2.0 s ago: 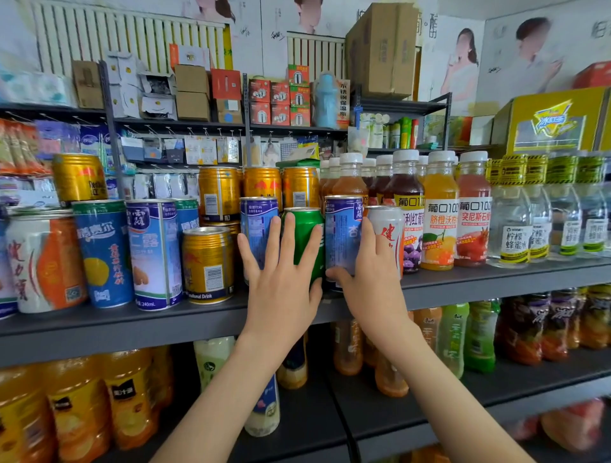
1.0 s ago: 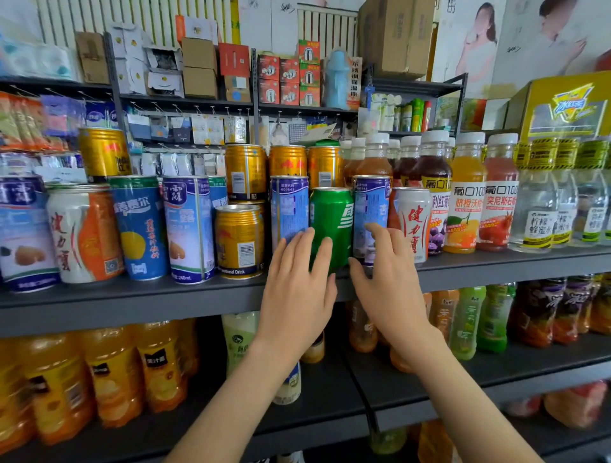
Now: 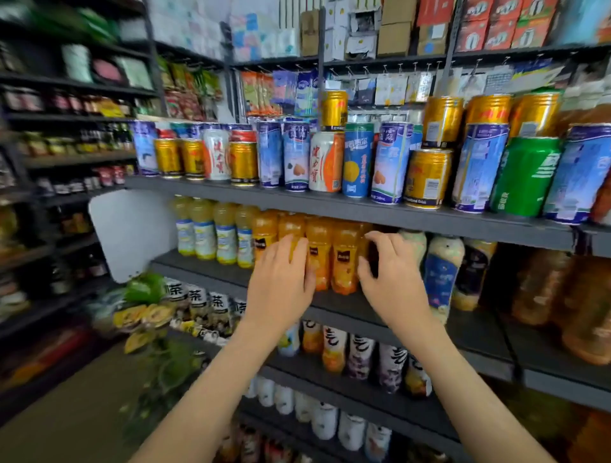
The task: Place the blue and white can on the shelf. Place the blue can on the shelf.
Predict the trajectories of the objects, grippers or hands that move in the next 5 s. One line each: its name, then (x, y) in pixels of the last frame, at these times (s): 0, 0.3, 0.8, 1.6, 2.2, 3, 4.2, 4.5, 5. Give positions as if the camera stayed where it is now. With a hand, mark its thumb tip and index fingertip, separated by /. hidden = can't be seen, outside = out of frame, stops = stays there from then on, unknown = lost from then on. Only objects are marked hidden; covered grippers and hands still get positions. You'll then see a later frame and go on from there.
blue and white almond drink can: (145, 148) (145, 148) (145, 148) (145, 148) (143, 147) (119, 96) (182, 98) (192, 107) (197, 113)
left hand: (308, 267)/(300, 245) (212, 260)/(208, 241) (119, 227)/(117, 213) (127, 165)/(126, 151) (148, 151)/(141, 145) (123, 115)/(113, 89) (177, 125)/(183, 128) (176, 130)/(184, 135) (165, 120)/(181, 121)
right hand: (363, 259)/(369, 236) (267, 244)/(273, 221) (174, 210)/(182, 187) (152, 171)/(156, 148) (142, 155)/(148, 137) (87, 88)/(114, 67) (165, 68)/(188, 73) (179, 78)/(195, 84) (184, 85)/(198, 93)

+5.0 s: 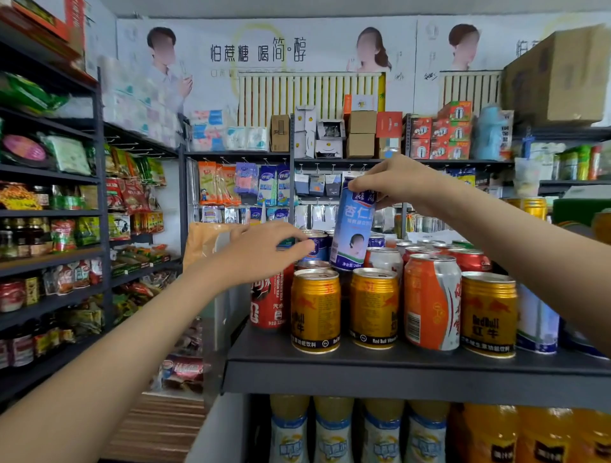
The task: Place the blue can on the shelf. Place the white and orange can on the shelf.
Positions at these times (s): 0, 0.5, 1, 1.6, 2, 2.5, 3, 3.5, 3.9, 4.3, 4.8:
blue and white almond drink can: (353, 224) (348, 223) (388, 176) (467, 184) (467, 179) (448, 171) (389, 223) (379, 255) stops
white and orange can: (385, 260) (385, 260) (385, 260) (379, 266) (383, 260) (375, 208) (309, 198) (269, 226) (267, 245) (285, 245) (382, 319)
left hand: (318, 240)/(313, 238) (310, 243)/(308, 239) (369, 232)/(352, 234) (397, 259)/(374, 254) (404, 254)/(379, 242) (387, 182)/(356, 184) (315, 165)/(300, 163) (282, 192)/(264, 185) (276, 211)/(264, 203) (296, 211)/(284, 201) (408, 282)/(388, 262)
right hand: (346, 184)/(356, 195) (337, 184)/(343, 190) (390, 126)/(399, 139) (461, 130)/(464, 141) (469, 123)/(468, 135) (457, 117)/(461, 132) (379, 176)/(391, 189) (357, 237)/(382, 237) (361, 249)/(373, 243) (342, 203)/(345, 187) (353, 321)/(376, 282)

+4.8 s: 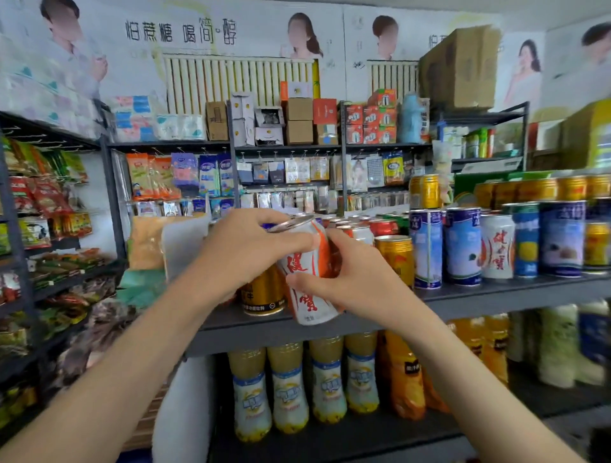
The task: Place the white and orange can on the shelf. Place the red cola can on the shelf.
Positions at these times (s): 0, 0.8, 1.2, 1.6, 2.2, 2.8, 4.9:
white and orange can: (307, 272) (505, 300) (514, 288) (470, 274) (460, 209) (417, 150) (347, 223)
red cola can with black logo: hidden (360, 227) (360, 227) (360, 227) (360, 227) (360, 227) (295, 169)
left hand: (322, 242)/(308, 229) (441, 278)/(434, 265) (435, 270)/(428, 258) (488, 300)/(461, 263) (488, 242)/(464, 207) (369, 217)/(340, 215) (300, 157)/(280, 154)
right hand: (285, 275)/(301, 246) (514, 297)/(481, 276) (529, 286)/(493, 268) (482, 275)/(452, 254) (463, 189)/(445, 185) (415, 126)/(412, 135) (352, 219)/(336, 215)

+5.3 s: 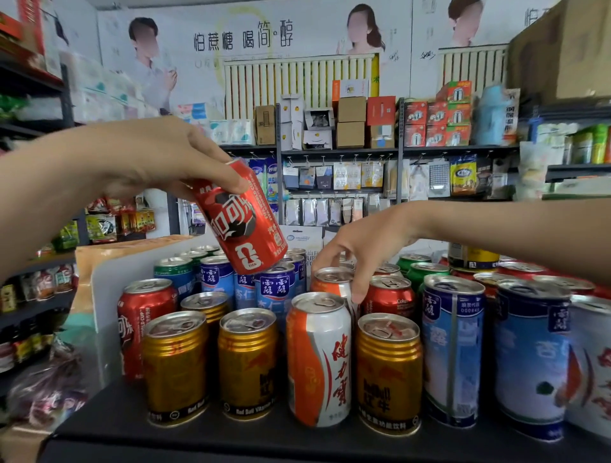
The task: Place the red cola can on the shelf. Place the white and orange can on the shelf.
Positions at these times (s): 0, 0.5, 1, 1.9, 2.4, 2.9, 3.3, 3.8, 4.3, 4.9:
red cola can with black logo: (242, 217) (275, 227) (306, 218) outside outside outside outside outside outside (599, 358)
white and orange can: (590, 368) (590, 368) (590, 368) (590, 368) (590, 368) outside outside outside (571, 450) outside
left hand: (262, 197)/(246, 184) (284, 197)/(281, 188) (321, 181)/(315, 165) outside outside outside outside outside/(559, 363) outside/(539, 371) outside/(578, 415)
right hand: (355, 302)/(317, 285) (351, 296)/(317, 275) (389, 198)/(364, 179) outside outside outside outside outside outside outside

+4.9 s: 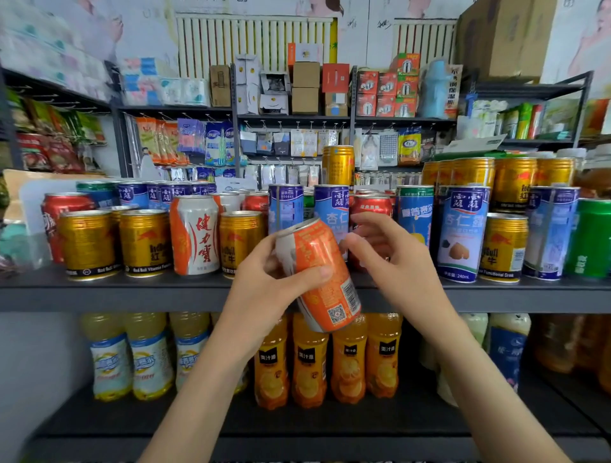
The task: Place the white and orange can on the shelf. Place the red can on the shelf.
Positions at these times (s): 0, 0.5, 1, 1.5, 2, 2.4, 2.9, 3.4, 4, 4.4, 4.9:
white and orange can: (319, 275) (318, 299) (285, 167) (269, 111) (286, 113) (288, 93) (256, 134) (252, 170) (247, 193) (252, 200) (254, 201)
red cola can: (257, 202) (257, 202) (257, 202) (257, 202) (255, 202) (255, 168) (183, 89) (179, 133) (195, 153) (205, 154) (206, 143)
left hand: (331, 277)/(309, 233) (349, 305)/(320, 241) (204, 166)/(213, 165) (262, 180)/(264, 174) (274, 209)/(254, 197) (265, 150)/(259, 145) (182, 60)/(176, 58) (179, 108)/(175, 104) (197, 130)/(195, 120) (207, 132)/(206, 124) (214, 121)/(208, 107)
right hand: (344, 235)/(348, 216) (296, 278)/(304, 250) (267, 129)/(281, 142) (256, 73)/(277, 79) (277, 85)/(290, 86) (277, 59)/(301, 69) (250, 109)/(262, 117) (243, 156)/(259, 149) (259, 189)/(245, 183) (270, 204)/(245, 194) (268, 190)/(248, 182)

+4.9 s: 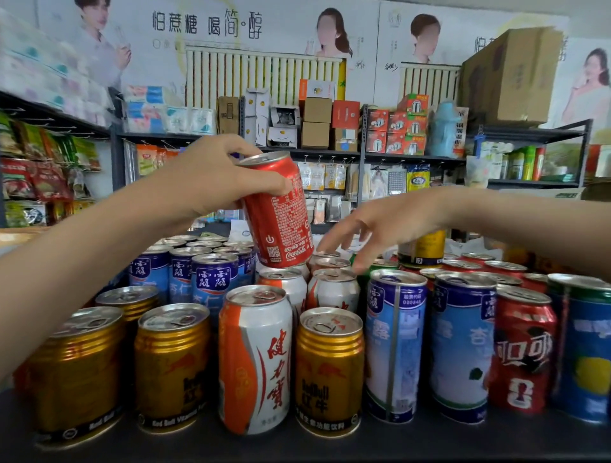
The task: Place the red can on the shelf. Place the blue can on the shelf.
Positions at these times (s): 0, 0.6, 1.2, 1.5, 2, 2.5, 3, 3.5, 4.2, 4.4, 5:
red cola can: (276, 210) (484, 258) outside outside outside outside outside outside outside stops
blue can with green rim and yellow fruit: (583, 347) (583, 347) (583, 347) (583, 347) (586, 348) outside outside outside outside outside hidden
left hand: (291, 180)/(277, 158) (566, 226)/(497, 169) outside outside/(600, 261) outside/(549, 290) outside outside outside/(586, 374) outside outside unknown
right hand: (351, 272)/(315, 255) (503, 254)/(465, 178) outside outside outside outside outside (598, 382)/outside outside outside unknown

